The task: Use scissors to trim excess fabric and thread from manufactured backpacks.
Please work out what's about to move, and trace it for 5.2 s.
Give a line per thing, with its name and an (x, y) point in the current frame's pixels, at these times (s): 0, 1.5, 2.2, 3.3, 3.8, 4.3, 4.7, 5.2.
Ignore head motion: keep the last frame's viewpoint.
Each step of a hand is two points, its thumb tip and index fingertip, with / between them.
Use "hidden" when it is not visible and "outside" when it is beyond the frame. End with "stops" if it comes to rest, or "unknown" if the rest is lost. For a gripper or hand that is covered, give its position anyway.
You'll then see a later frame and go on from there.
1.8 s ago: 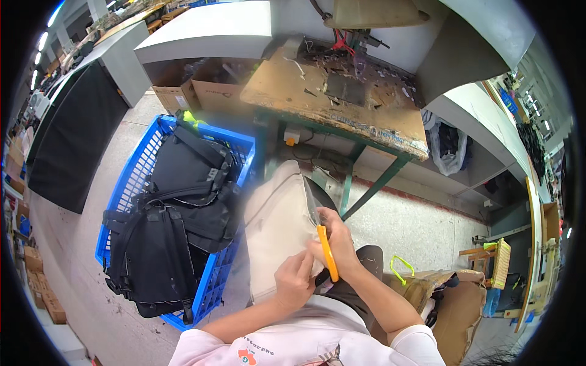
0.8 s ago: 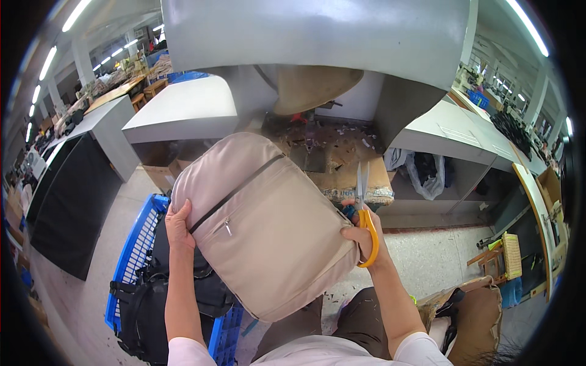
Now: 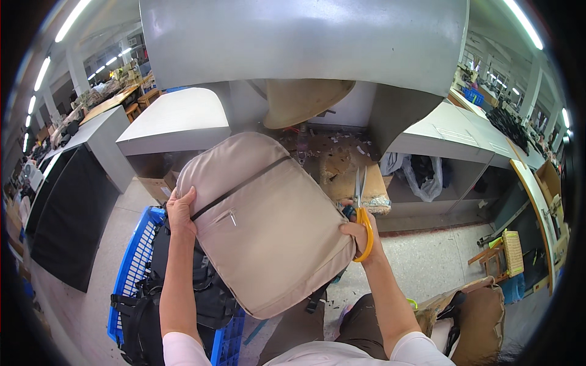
orange and blue handled scissors: (360, 210) (316, 236) (327, 274) (344, 192) (355, 198) (364, 202) (368, 222) (362, 270)
beige backpack with black back: (266, 224) (218, 292) (211, 247) (248, 212) (263, 215) (268, 216) (267, 224) (267, 252)
left hand: (193, 188)/(189, 180) (181, 302)/(177, 291) (147, 279)/(149, 264) (192, 236)/(198, 227) (206, 240)/(214, 230) (212, 242)/(221, 231) (214, 252)/(218, 241) (209, 283)/(213, 274)
right hand: (342, 229)/(344, 204) (294, 248)/(296, 218) (304, 287)/(313, 262) (325, 202)/(334, 184) (337, 207)/(347, 189) (345, 211)/(353, 193) (350, 232)/(357, 214) (343, 280)/(349, 253)

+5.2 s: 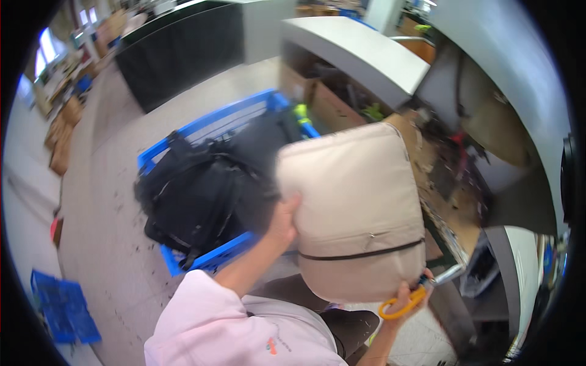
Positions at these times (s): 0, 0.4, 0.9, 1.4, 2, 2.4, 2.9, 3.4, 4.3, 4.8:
orange and blue handled scissors: (419, 291) (363, 275) (234, 184) (398, 361) outside outside outside outside outside outside
beige backpack with black back: (353, 212) (332, 255) (280, 143) (286, 161) stops
beige backpack with black back: hidden hidden hidden outside outside outside outside outside (397, 334) (366, 311)
left hand: (295, 196)/(302, 192) (291, 245)/(311, 248) (299, 191)/(311, 194) (287, 271)/(287, 269) (331, 257)/(343, 246) (331, 267)/(345, 257) outside (457, 324)/(453, 322) (440, 287)/(452, 275) (433, 264)/(437, 260)
right hand: (402, 286)/(422, 270) (342, 272)/(354, 246) (244, 200)/(237, 172) (395, 354)/(404, 353) outside outside outside outside outside/(409, 362) outside

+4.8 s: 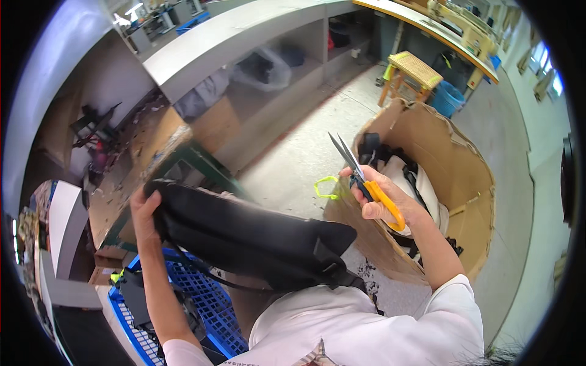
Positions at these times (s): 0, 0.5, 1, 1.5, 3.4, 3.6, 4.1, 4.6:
orange and blue handled scissors: (366, 185) (361, 226) (325, 235) (331, 254) (308, 257) (301, 256) (292, 252) (301, 251)
beige backpack with black back: (252, 238) (251, 242) (240, 253) (231, 269) (224, 273) (225, 271) (225, 266) (229, 267)
left hand: (160, 194)/(163, 185) (154, 198)/(157, 190) (145, 221)/(146, 213) (138, 241)/(139, 236) (137, 249)/(136, 244) unknown
right hand: (359, 220)/(343, 178) (359, 264)/(348, 212) (335, 276)/(312, 223) (338, 287)/(325, 244) (313, 289)/(317, 247) (304, 287)/(309, 249) (297, 286)/(292, 242) (305, 286)/(303, 241)

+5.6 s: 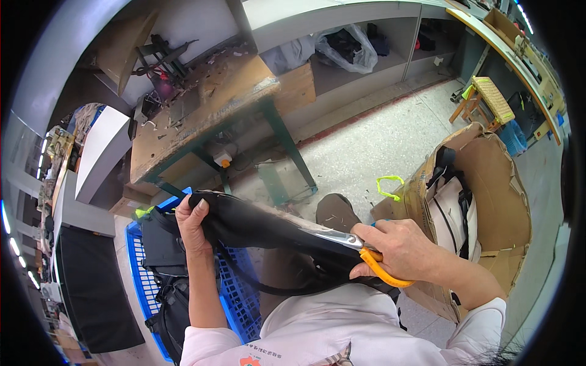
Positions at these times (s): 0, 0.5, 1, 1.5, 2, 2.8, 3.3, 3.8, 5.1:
orange and blue handled scissors: (359, 244) (354, 241) (348, 236) (345, 230) (342, 223) (342, 220) (320, 240) (333, 205) (307, 202)
beige backpack with black back: (275, 236) (276, 236) (277, 236) (279, 236) (282, 237) (284, 235) (236, 235) (255, 232) (250, 231)
right hand: (353, 278)/(364, 238) (345, 274)/(358, 238) (337, 267)/(353, 232) (338, 259)/(351, 224) (335, 253)/(348, 216) (331, 248)/(343, 213) (302, 258)/(307, 230) (311, 240)/(327, 184) (292, 224)/(309, 191)

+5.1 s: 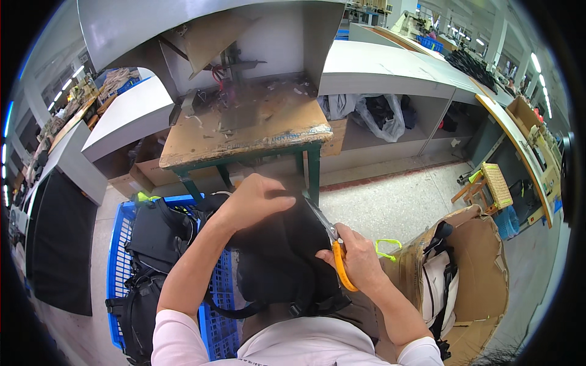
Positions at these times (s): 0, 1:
orange and blue handled scissors: (334, 240) (303, 221)
beige backpack with black back: (279, 252) (251, 245)
left hand: (291, 202)/(281, 202) (250, 205)/(248, 201)
right hand: (318, 255)/(337, 231) (291, 242)/(298, 213)

